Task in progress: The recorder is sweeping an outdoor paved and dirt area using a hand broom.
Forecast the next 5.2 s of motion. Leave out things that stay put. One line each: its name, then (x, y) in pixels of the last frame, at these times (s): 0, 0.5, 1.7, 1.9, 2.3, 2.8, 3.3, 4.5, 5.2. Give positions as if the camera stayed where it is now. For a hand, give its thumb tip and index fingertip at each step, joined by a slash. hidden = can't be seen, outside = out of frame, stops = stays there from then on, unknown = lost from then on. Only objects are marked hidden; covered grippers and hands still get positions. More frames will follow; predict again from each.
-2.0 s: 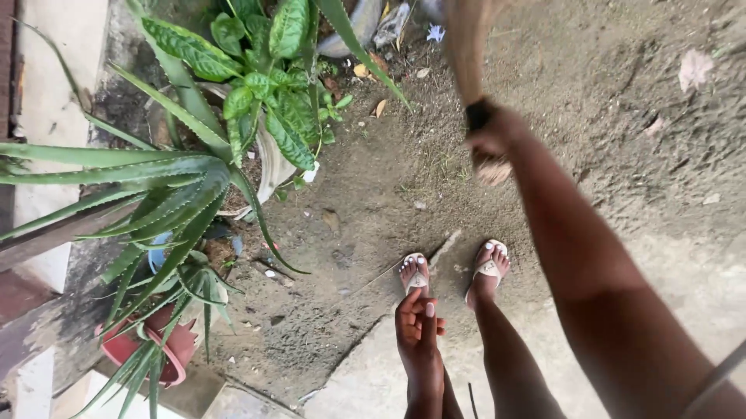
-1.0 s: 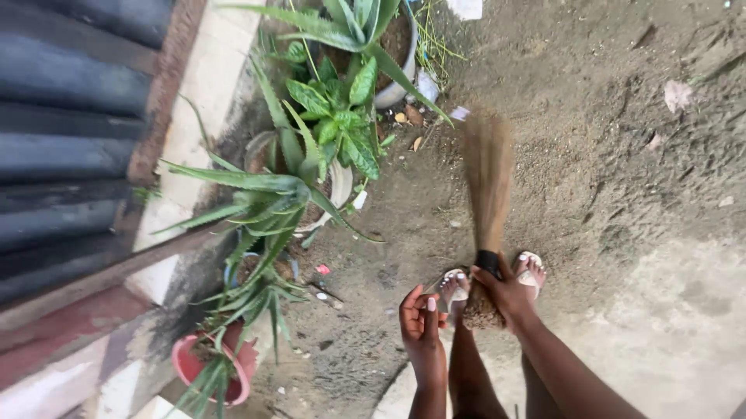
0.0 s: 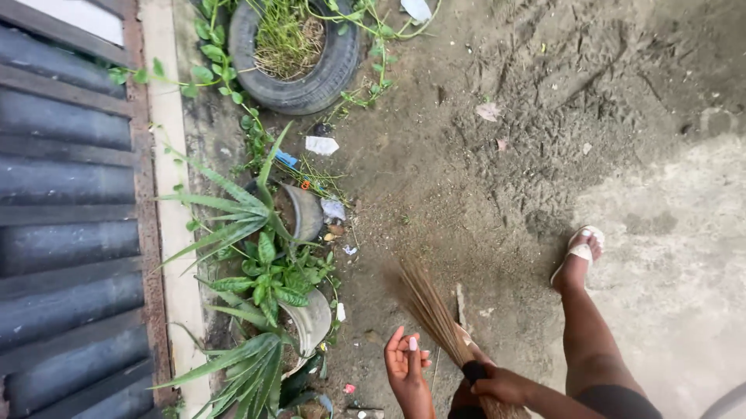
straw hand broom: (449, 335) (607, 119) (649, 211) (664, 55) (670, 335) outside outside outside outside
left hand: (413, 344)/(402, 331) (550, 237)/(532, 229) (695, 125)/(678, 117) (700, 107)/(683, 99) (725, 89)/(708, 84) outside outside outside outside
right hand: (476, 387)/(474, 368) (609, 180)/(627, 161) (607, 212)/(594, 212) (654, 145)/(660, 146) (630, 288)/(618, 287) (739, 238)/(737, 264) (739, 164)/(738, 169) outside outside

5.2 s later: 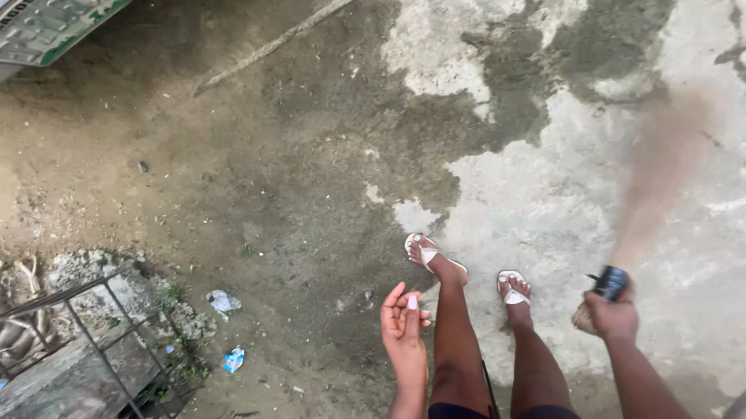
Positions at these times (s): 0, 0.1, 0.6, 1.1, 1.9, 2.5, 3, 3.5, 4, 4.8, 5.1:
straw hand broom: (639, 215) (648, 266) (398, 173) (400, 131) (353, 164) outside (383, 177) (358, 117) (283, 35) (158, 120) (214, 248)
left hand: (412, 305)/(402, 288) (406, 304)/(397, 288) (347, 304)/(338, 289) (327, 281)/(320, 271) (329, 207)/(323, 204) (331, 232)/(328, 226) (325, 232)/(320, 225) (330, 251)/(324, 245) (306, 286)/(305, 279) (245, 361)/(250, 355) (210, 336)/(220, 331)
right hand: (579, 293)/(615, 275) (569, 294)/(593, 293) (484, 247)/(484, 216) (446, 193)/(445, 173) (424, 201)/(418, 167) (575, 15)/(596, 3) (451, 215)/(459, 178) (413, 170)/(422, 154) (335, 106)/(333, 63) (217, 152)/(208, 122) (245, 234)/(233, 224)

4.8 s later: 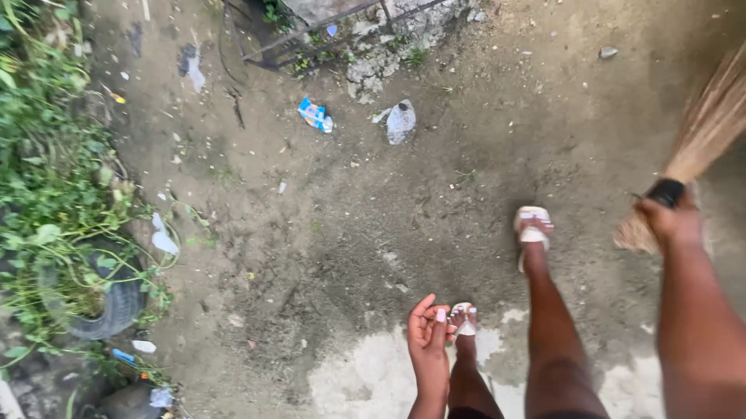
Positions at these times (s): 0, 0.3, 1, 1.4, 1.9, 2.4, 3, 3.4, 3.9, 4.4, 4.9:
straw hand broom: (696, 145) (497, 159) (593, 18) (486, 159) (391, 183) (339, 189) (294, 201) (434, 179) (331, 186) (298, 89) (299, 176)
blue snack wrapper: (315, 114) (315, 114) (315, 114) (315, 114) (315, 114) (244, 140) hidden hidden hidden hidden (201, 135)
left hand: (442, 316)/(434, 298) (470, 274)/(460, 262) (457, 237)/(448, 229) (387, 235)/(381, 233) (348, 252)/(344, 251) (336, 266)/(334, 257) (329, 269)/(328, 260) (327, 271)/(326, 264) (328, 267)/(328, 260) (310, 291)/(316, 282) (267, 270)/(275, 263)
right hand: (628, 208)/(663, 194) (525, 227)/(528, 196) (589, 99)/(605, 75) (501, 256)/(519, 215) (429, 266)/(436, 228) (377, 256)/(383, 222) (352, 258)/(338, 226) (465, 149)/(467, 139) (384, 206)/(393, 178) (323, 118)/(337, 92) (320, 154)/(319, 138)

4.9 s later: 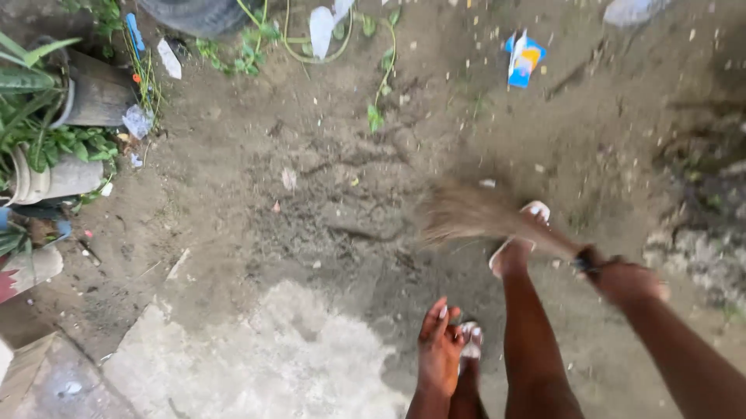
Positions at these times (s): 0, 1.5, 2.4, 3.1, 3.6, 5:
straw hand broom: (525, 228) (519, 50) (378, 57) (389, 42) (398, 42) outside
left hand: (444, 315)/(443, 300) (365, 136)/(365, 132) (320, 119)/(323, 110) (309, 128)/(314, 114) (315, 120)/(322, 103) (363, 60)/(380, 47)
right hand: (581, 272)/(592, 249) (483, 138)/(505, 135) (397, 109)/(412, 107) (382, 109)/(393, 112) (406, 101)/(424, 97) (589, 22)/(613, 31)

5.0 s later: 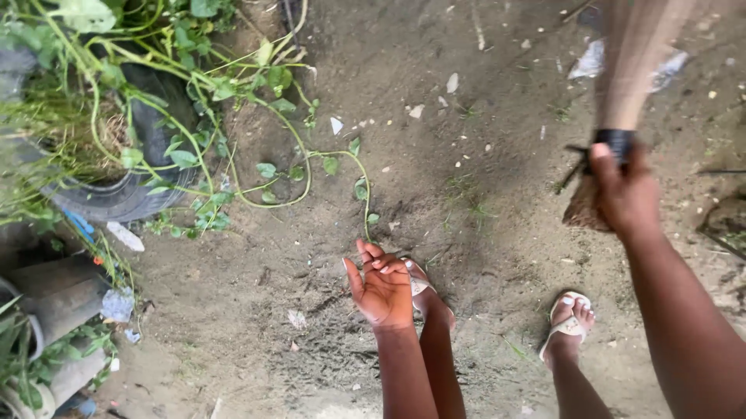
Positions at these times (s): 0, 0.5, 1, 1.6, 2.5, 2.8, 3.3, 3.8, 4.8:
straw hand broom: (624, 87) (705, 56) (666, 167) (613, 161) (615, 268) (702, 141) (626, 143) (503, 59) outside
white plastic scrap: (589, 61) (589, 61) (589, 61) (589, 61) (589, 61) (589, 61) (589, 61) (589, 61) outside
short dark stick: (569, 177) (569, 177) (569, 177) (569, 177) (580, 138) (641, 82) outside outside outside
left hand: (343, 262)/(357, 242) (374, 244)/(387, 223) (388, 238)/(404, 219) (403, 234)/(422, 215) (402, 235)/(420, 217) (408, 244)/(425, 223) (380, 342)/(414, 314) (414, 183)/(438, 162) outside
right hand: (599, 146)/(626, 135) (666, 105)/(656, 121) (634, 246)/(673, 239) (586, 252)/(615, 242) (630, 361)/(660, 355) (638, 212)/(668, 204) (641, 221)/(674, 219) (532, 158)/(558, 132) outside

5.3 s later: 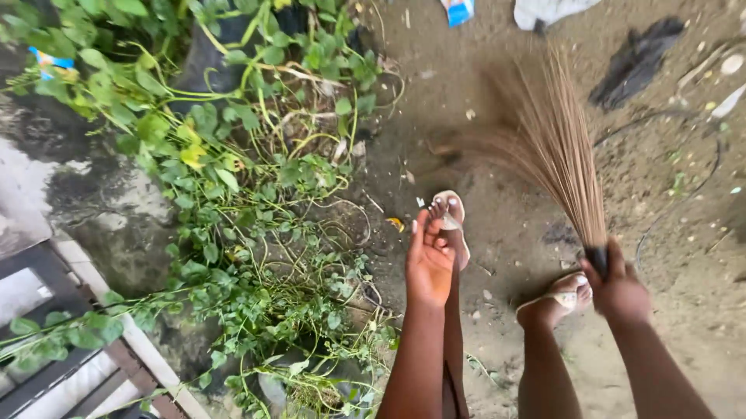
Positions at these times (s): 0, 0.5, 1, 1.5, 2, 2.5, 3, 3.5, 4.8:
straw hand broom: (571, 180) (497, 200) (669, 81) (528, 228) outside outside outside outside outside
left hand: (414, 228)/(425, 213) (418, 217)/(430, 202) (407, 208)/(422, 192) (362, 238)/(377, 218) (339, 224)/(361, 201) (437, 133)/(461, 114) outside outside outside
right hand: (583, 266)/(617, 237) (539, 284)/(559, 246) (619, 179)/(681, 149) (458, 276)/(468, 264) (556, 213)/(587, 206) (526, 97)/(563, 71) (588, 71)/(603, 84) (676, 67)/(676, 89) (576, 86)/(607, 98)

